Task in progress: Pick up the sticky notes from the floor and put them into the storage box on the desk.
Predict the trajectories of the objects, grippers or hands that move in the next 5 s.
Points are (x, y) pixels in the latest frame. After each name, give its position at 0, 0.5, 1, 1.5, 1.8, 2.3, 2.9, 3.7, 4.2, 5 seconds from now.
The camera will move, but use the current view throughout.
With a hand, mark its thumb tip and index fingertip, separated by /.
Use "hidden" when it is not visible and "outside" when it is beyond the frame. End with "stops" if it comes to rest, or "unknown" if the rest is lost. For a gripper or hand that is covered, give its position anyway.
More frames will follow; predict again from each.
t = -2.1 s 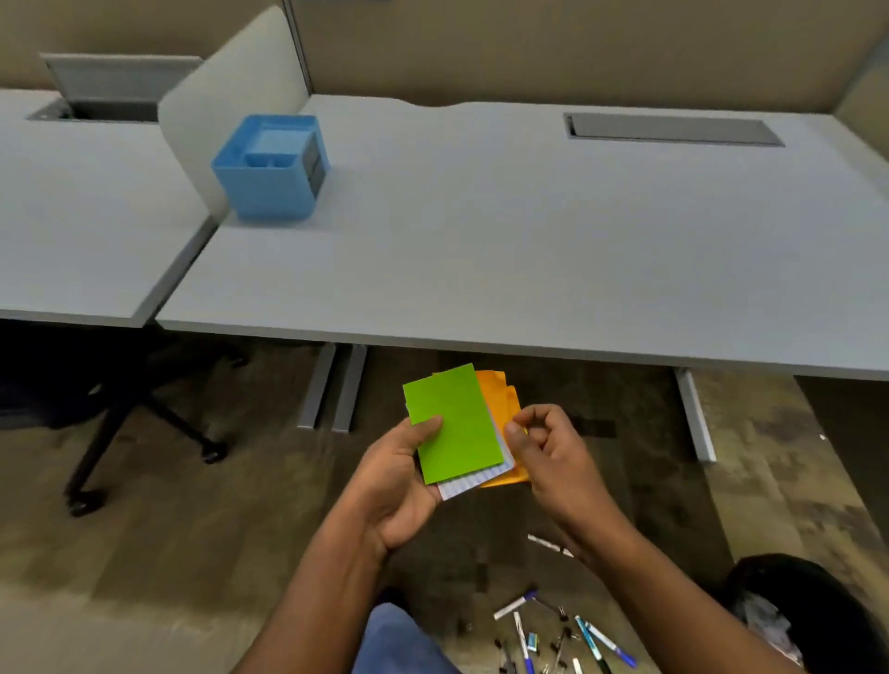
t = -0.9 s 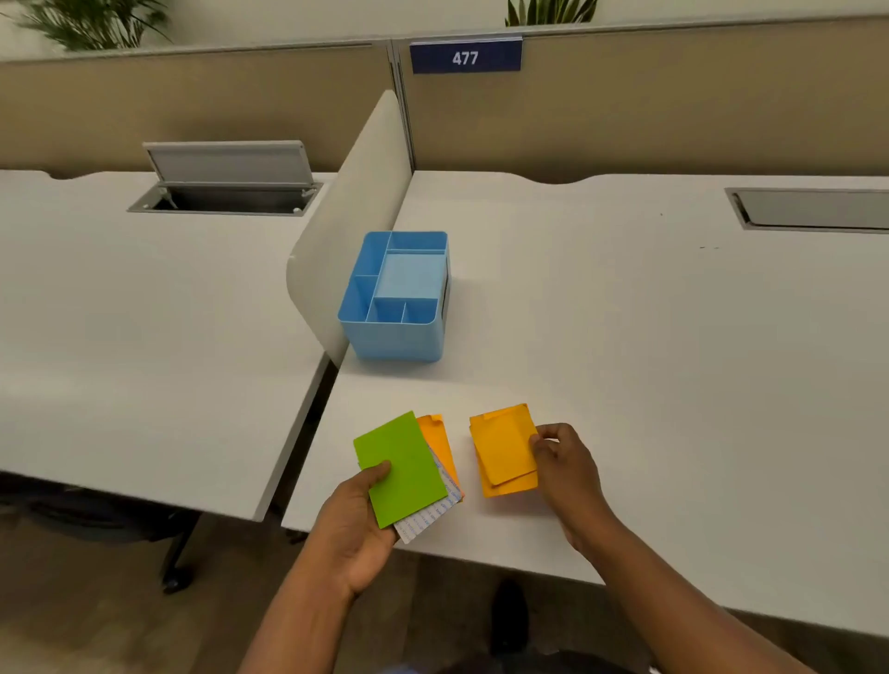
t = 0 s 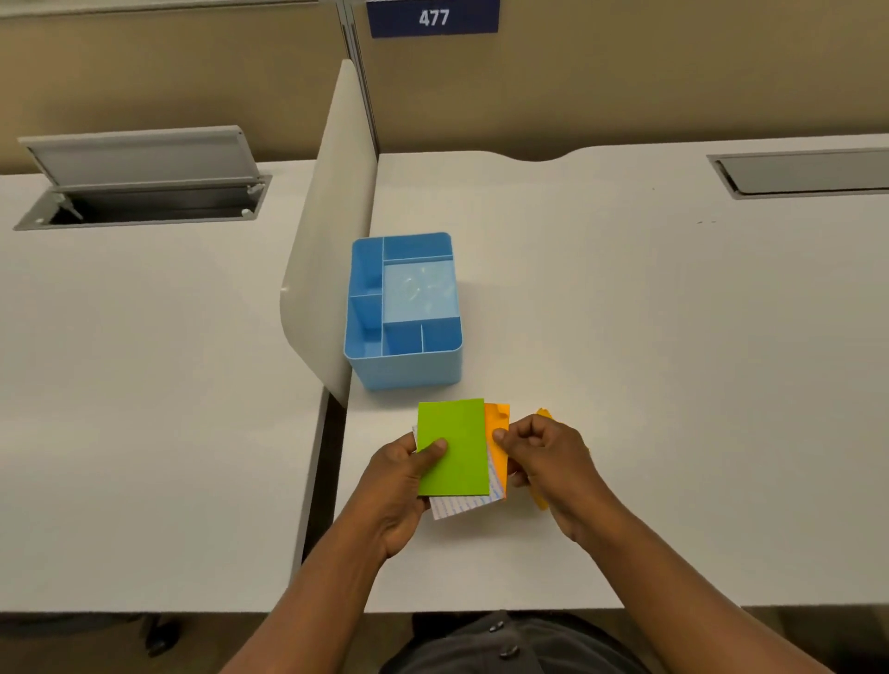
green sticky note pad: (453, 447) (434, 432) (471, 441) (557, 404) (556, 414) (521, 440) (491, 453) (468, 432) (450, 445) (434, 453)
white patterned note pad: (464, 502) (453, 482) (461, 496) (443, 453) (485, 452) (487, 478) hidden hidden hidden hidden
pair of orange sticky note pads: (542, 459) (542, 459) (542, 459) (542, 459) (542, 459) (542, 459) (542, 459) (542, 459) (533, 457) (516, 461)
orange sticky note pad: (497, 438) (535, 401) (518, 458) (518, 458) (541, 458) (527, 439) (514, 420) (492, 411) (473, 416) hidden
left hand: (446, 442)/(453, 429) (419, 424)/(433, 418) (452, 431)/(461, 426) (417, 428)/(430, 427) (472, 439)/(480, 428) (485, 423)/(471, 422) (475, 435)/(443, 416) (453, 434)/(429, 386) (438, 439)/(428, 415) (423, 454)/(403, 426)
right hand: (495, 433)/(503, 447) (567, 378)/(563, 386) (491, 413)/(503, 424) (582, 381)/(576, 384) (573, 389)/(569, 410) (531, 412)/(554, 433) (499, 437)/(516, 410) (488, 438)/(485, 403) (525, 435)/(546, 395) (526, 435)/(532, 434)

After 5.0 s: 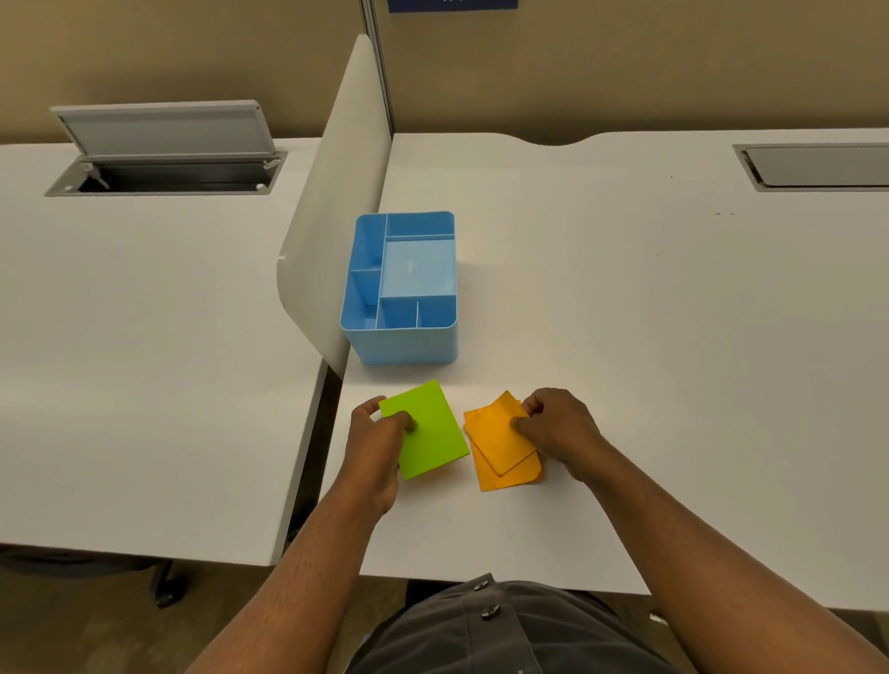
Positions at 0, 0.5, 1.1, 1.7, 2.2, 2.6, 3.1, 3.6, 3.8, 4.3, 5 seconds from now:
green sticky note pad: (424, 428) (441, 428) (435, 400) (405, 369) (438, 383) (388, 275) (393, 164) hidden hidden hidden (354, 231)
pair of orange sticky note pads: (503, 441) (507, 401) (489, 372) (447, 377) (451, 403) (422, 321) (382, 214) (370, 253) (369, 252) (368, 250) (365, 245)
orange sticky note pad: hidden hidden hidden hidden (446, 368) hidden hidden hidden hidden hidden (351, 250)
left hand: (412, 428)/(395, 400) (429, 426)/(430, 410) (424, 373)/(410, 351) (424, 369)/(418, 347) (432, 402)/(426, 381) (410, 310)/(406, 284) (400, 320)/(367, 288) (400, 320)/(367, 291) (398, 320)/(364, 290) (397, 319)/(364, 284) (412, 349)/(396, 297)
right hand: (516, 417)/(522, 417) (526, 379)/(525, 383) (503, 341)/(514, 323) (466, 354)/(465, 327) (468, 402)/(462, 383) (409, 309)/(397, 257) (394, 200)/(384, 168) (363, 215)/(368, 200) (369, 233)/(369, 223) (333, 251)/(356, 233) (411, 320)/(441, 276)

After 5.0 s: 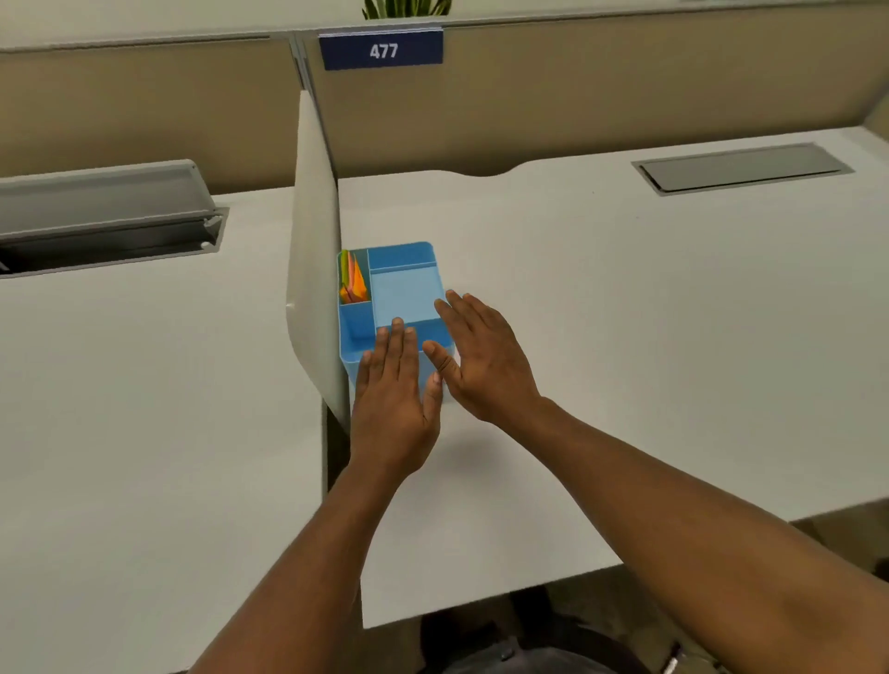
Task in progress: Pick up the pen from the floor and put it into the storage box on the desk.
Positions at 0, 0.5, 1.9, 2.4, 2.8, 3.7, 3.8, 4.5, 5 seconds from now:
left hand: (434, 373)/(405, 326) (572, 418)/(545, 361) outside outside outside outside outside outside outside
right hand: (428, 345)/(442, 300) (593, 413)/(617, 370) outside outside outside outside outside outside outside

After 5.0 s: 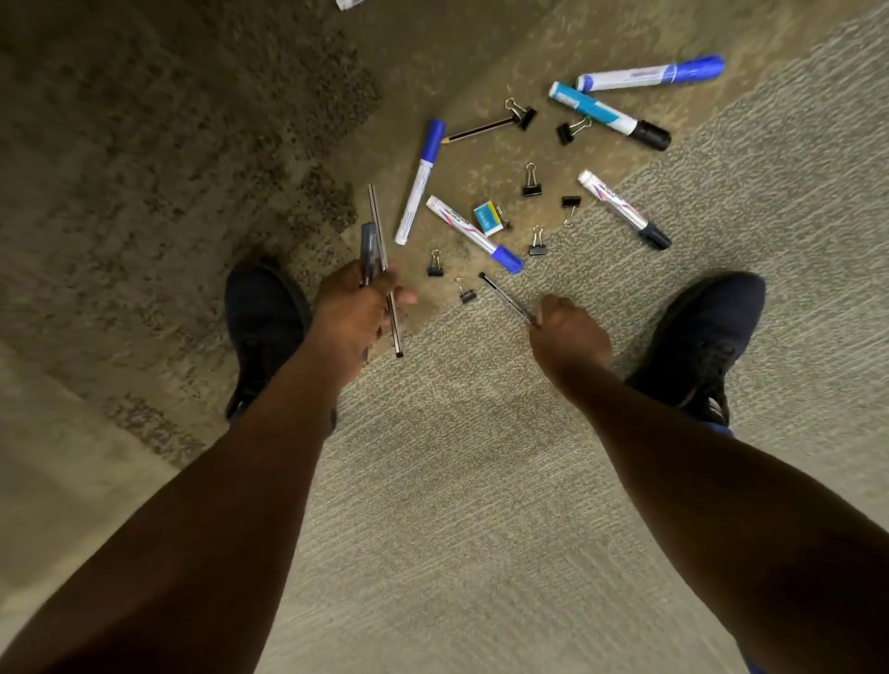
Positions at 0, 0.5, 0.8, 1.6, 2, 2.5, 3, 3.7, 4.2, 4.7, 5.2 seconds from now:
gray pen: (368, 281) (420, 278) (415, 276) (351, 222) (366, 241) (303, 403) (294, 237) hidden hidden hidden hidden
long striped pencil: (386, 271) (435, 263) (426, 260) (382, 221) (392, 238) (355, 394) (316, 229) hidden hidden hidden hidden
long striped pencil: (521, 310) (487, 299) (456, 282) (358, 211) (382, 227) (338, 388) (323, 244) hidden hidden hidden hidden
short striped pencil: (479, 131) (479, 131) (479, 131) (469, 133) (431, 273) (392, 422) (338, 265) hidden hidden hidden hidden
left hand: (393, 265)/(396, 273) (447, 261)/(461, 265) (453, 262)/(460, 264) (388, 201)/(392, 209) (430, 204)/(429, 241) (391, 306)/(420, 376) (335, 182)/(355, 236) unknown
right hand: (533, 323)/(544, 313) (499, 291)/(492, 270) (461, 252)/(460, 241) (476, 146)/(479, 152) (418, 270)/(429, 271) (497, 337)/(523, 368) (512, 239)/(486, 197) (569, 337)/(564, 331) unknown

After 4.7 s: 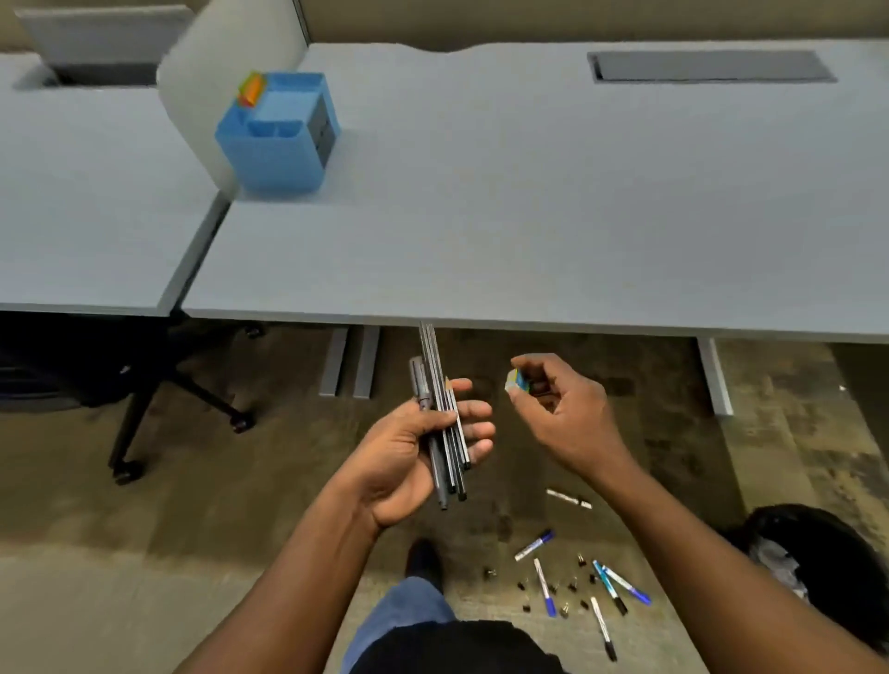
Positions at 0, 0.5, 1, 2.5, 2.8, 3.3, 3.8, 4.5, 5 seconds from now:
gray pen: (429, 432) (312, 299) (286, 233) (243, 148) (236, 145) (209, 145) (207, 111) (181, 79) (214, 112)
long striped pencil: (439, 407) (305, 272) (281, 207) (236, 110) (234, 107) (243, 46) (251, 58) (238, 102) (238, 102)
long striped pencil: (447, 410) (314, 273) (290, 209) (243, 110) (241, 109) (250, 47) (257, 60) (240, 104) (240, 104)
short striped pencil: (458, 424) (329, 285) (302, 213) (253, 124) (248, 126) (255, 85) (266, 95) hidden hidden
small blue and yellow eraser: (517, 381) (405, 250) (368, 184) hidden hidden hidden hidden hidden hidden
left hand: (450, 410)/(466, 383) (326, 277)/(338, 262) (301, 211)/(307, 202) (255, 119)/(273, 119) (249, 117)/(273, 126) (215, 116)/(233, 119) (204, 91)/(214, 80) (188, 77)/(180, 64) (220, 112)/(197, 98)
right hand: (504, 382)/(505, 357) (391, 260)/(404, 233) (351, 187)/(366, 168) (238, 107)/(248, 119) (237, 108)/(248, 123) (246, 48)/(253, 57) (248, 65)/(261, 68) (260, 115)/(272, 109) (290, 107)/(297, 109)

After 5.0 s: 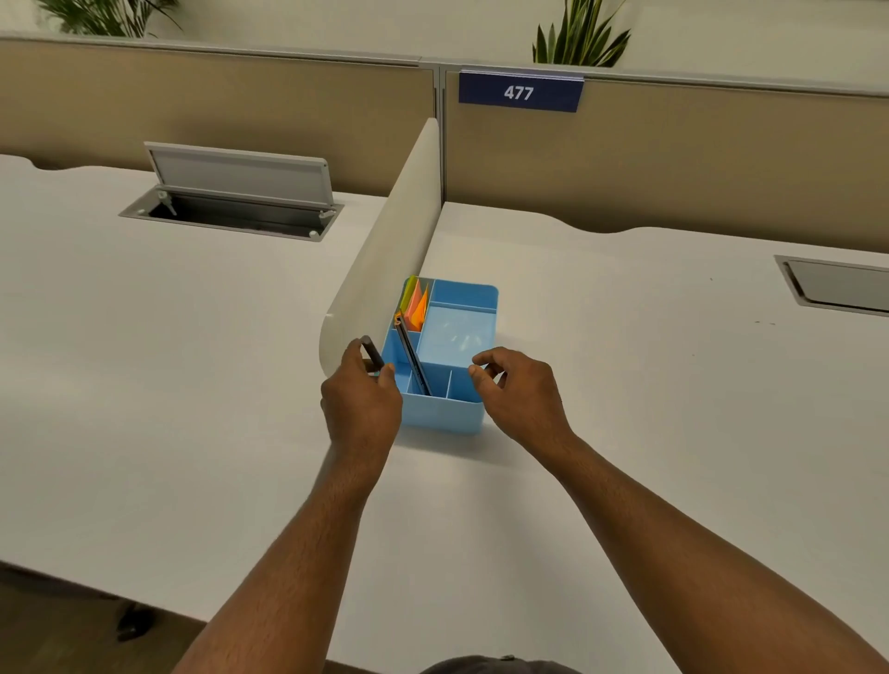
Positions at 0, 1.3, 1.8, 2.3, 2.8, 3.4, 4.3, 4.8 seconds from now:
gray pen: (375, 359) (400, 361) (400, 361) hidden hidden hidden hidden hidden
left hand: (384, 363)/(357, 339) (581, 559)/(568, 472) outside outside outside outside outside unknown
right hand: (474, 363)/(476, 356) (595, 554)/(652, 503) outside outside outside outside outside outside

